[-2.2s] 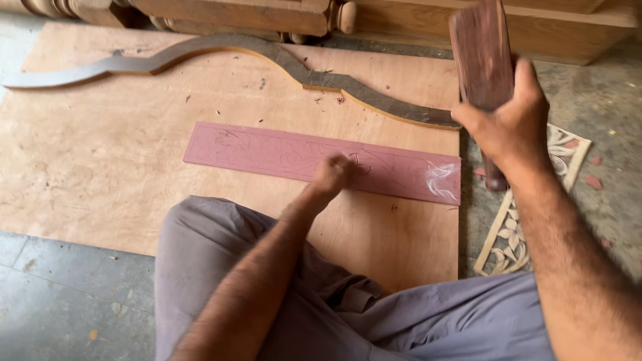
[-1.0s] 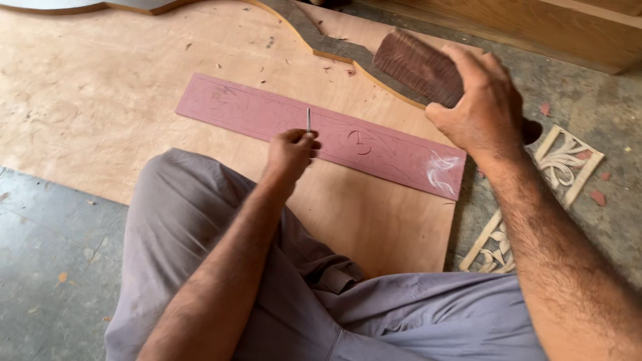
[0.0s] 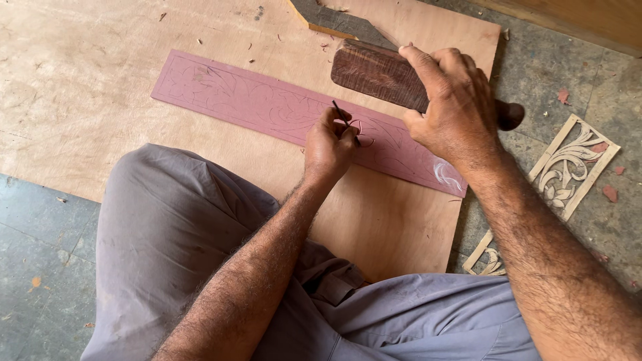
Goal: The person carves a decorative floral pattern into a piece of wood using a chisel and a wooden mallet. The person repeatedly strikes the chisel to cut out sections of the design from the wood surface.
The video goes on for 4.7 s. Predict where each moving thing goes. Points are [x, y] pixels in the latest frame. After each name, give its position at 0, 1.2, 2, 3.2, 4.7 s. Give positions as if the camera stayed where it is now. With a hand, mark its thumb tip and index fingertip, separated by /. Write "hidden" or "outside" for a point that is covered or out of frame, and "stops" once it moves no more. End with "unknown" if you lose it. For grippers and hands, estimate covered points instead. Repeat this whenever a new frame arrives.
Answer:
dark wooden mallet: [416, 87] [422, 79] [439, 91] [445, 109] [435, 107]
thin metal chisel: [346, 122] [359, 117] [367, 118] [369, 125] [364, 130]
left hand: [354, 128]/[351, 119] [361, 128]/[363, 120] [365, 129]/[369, 124] [365, 136]/[368, 134] [366, 141]/[366, 136]
right hand: [413, 109]/[410, 50] [424, 105]/[415, 47] [436, 117]/[435, 58] [440, 133]/[452, 77] [433, 132]/[427, 76]

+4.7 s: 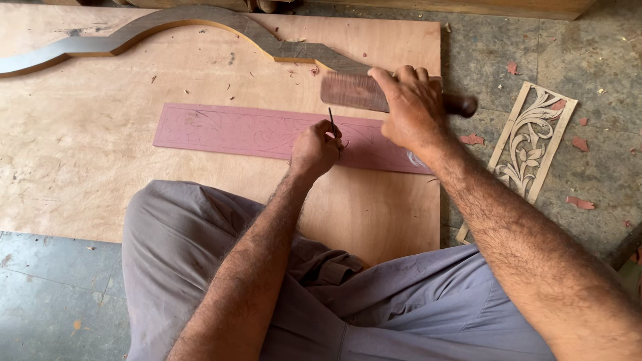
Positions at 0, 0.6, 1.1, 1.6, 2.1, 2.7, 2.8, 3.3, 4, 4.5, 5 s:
dark wooden mallet: [389, 96] [384, 92] [407, 89] [427, 90] [407, 91] [388, 96] [387, 97] [375, 88] [335, 81] [324, 78] [316, 85]
thin metal chisel: [335, 131] [336, 130] [330, 164] [400, 195] [286, 124] [297, 119] [296, 119] [304, 115] [305, 125] [300, 125] [300, 130]
left hand: [339, 141]/[338, 136] [341, 141]/[341, 138] [336, 167]/[336, 166] [388, 203]/[393, 200] [292, 124]/[290, 117] [304, 121]/[300, 116] [303, 121]/[300, 116] [309, 123]/[308, 117] [312, 122]/[310, 119] [309, 121]/[307, 121] [307, 123]/[305, 123]
right hand: [394, 119]/[375, 71] [394, 114]/[371, 71] [409, 117]/[398, 65] [426, 116]/[423, 59] [408, 116]/[399, 66] [388, 122]/[378, 72] [386, 123]/[377, 74] [381, 105]/[359, 62] [340, 86]/[306, 71] [327, 87]/[291, 72] [317, 94]/[283, 84]

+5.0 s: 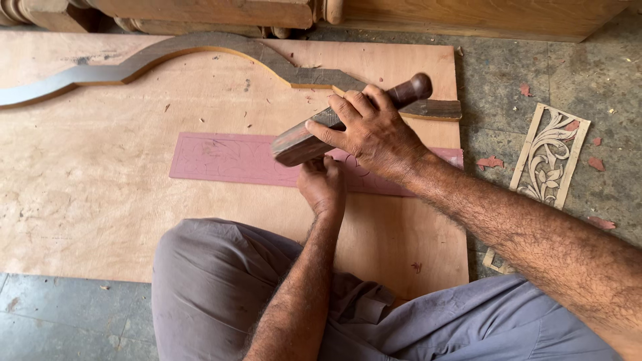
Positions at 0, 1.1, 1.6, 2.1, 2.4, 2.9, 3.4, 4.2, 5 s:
dark wooden mallet: [343, 122] [332, 120] [335, 116] [336, 113] [350, 106] [359, 100] [370, 94] [422, 119] [343, 120]
thin metal chisel: [319, 163] [318, 157] [323, 155] [322, 154] [327, 152] [327, 147] [336, 139] [317, 147] [327, 157]
left hand: [326, 156]/[324, 156] [329, 157]/[327, 158] [332, 154]/[328, 155] [333, 154]/[329, 154] [336, 154]/[331, 153] [335, 151]/[333, 149] [340, 146]/[339, 145] [331, 151]/[329, 148] [337, 156]/[335, 156]
right hand: [343, 131]/[310, 123] [347, 131]/[309, 113] [347, 124]/[312, 105] [345, 118]/[313, 99] [351, 111]/[321, 93] [355, 102]/[328, 86] [364, 100]/[346, 74] [422, 141]/[413, 95] [347, 125]/[321, 113]

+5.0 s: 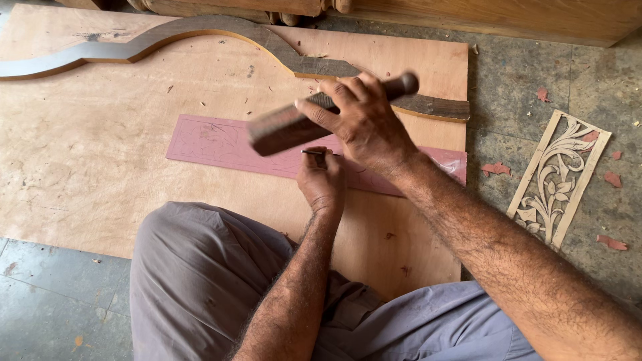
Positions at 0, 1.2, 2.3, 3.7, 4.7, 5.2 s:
dark wooden mallet: [326, 114] [345, 100] [365, 93] [397, 97] [411, 136] [415, 112]
thin metal chisel: [318, 152] [322, 144] [332, 137] [347, 132] [349, 157] [292, 139]
left hand: [328, 152]/[326, 151] [335, 147]/[331, 146] [340, 147]/[338, 145] [348, 147]/[346, 146] [348, 150]/[352, 149] [301, 148]/[303, 141]
right hand: [332, 120]/[302, 106] [350, 104]/[323, 87] [372, 98]/[347, 71] [394, 120]/[394, 74] [412, 157]/[419, 119] [413, 136]/[427, 97]

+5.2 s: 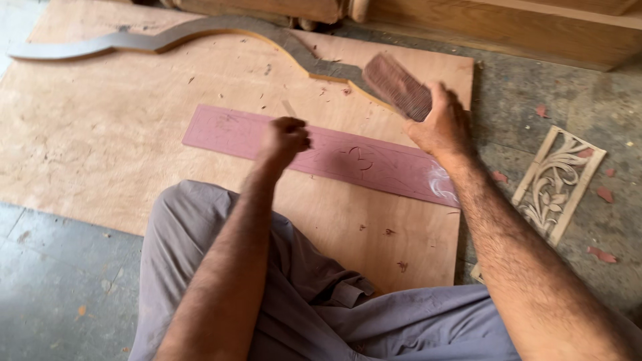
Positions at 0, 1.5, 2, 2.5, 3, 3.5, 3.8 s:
dark wooden mallet: [413, 100] [392, 103] [397, 100] [386, 95] [385, 89] [379, 87] [375, 91]
thin metal chisel: [296, 120] [343, 129] [339, 128] [338, 129] [336, 128] stops
left hand: [303, 130]/[306, 124] [339, 139]/[345, 139] [337, 139]/[343, 137] [338, 141]/[341, 138] stops
right hand: [409, 122]/[425, 87] [391, 125]/[392, 78] [392, 124]/[401, 77] [388, 118]/[392, 70] [386, 115]/[392, 68] [382, 116]/[384, 69] [387, 107]/[371, 69]

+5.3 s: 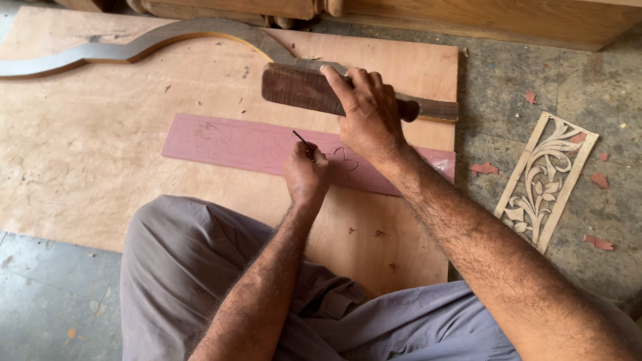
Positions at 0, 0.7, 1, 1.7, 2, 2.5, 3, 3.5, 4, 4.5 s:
dark wooden mallet: [331, 95] [321, 107] [316, 110] [368, 76] [364, 85] [361, 99] [375, 92] [371, 92] [365, 91] [354, 88]
thin metal chisel: [308, 145] [306, 150] [303, 154] [321, 127] [323, 129] [325, 129] [323, 125] [320, 127] [319, 128] [314, 131]
left hand: [317, 150]/[316, 152] [318, 153]/[315, 154] [317, 158]/[315, 160] [320, 136]/[321, 130] [322, 139]/[325, 134] [323, 135]/[327, 137] [324, 141]/[324, 138] [322, 141]/[321, 138] stops
right hand: [352, 106]/[325, 76] [331, 108]/[301, 90] [327, 119]/[298, 98] [362, 102]/[375, 54] [362, 107]/[368, 60] [365, 118]/[358, 71] [377, 111]/[377, 70] [367, 116]/[374, 68] [360, 115]/[367, 65] [356, 106]/[347, 63]

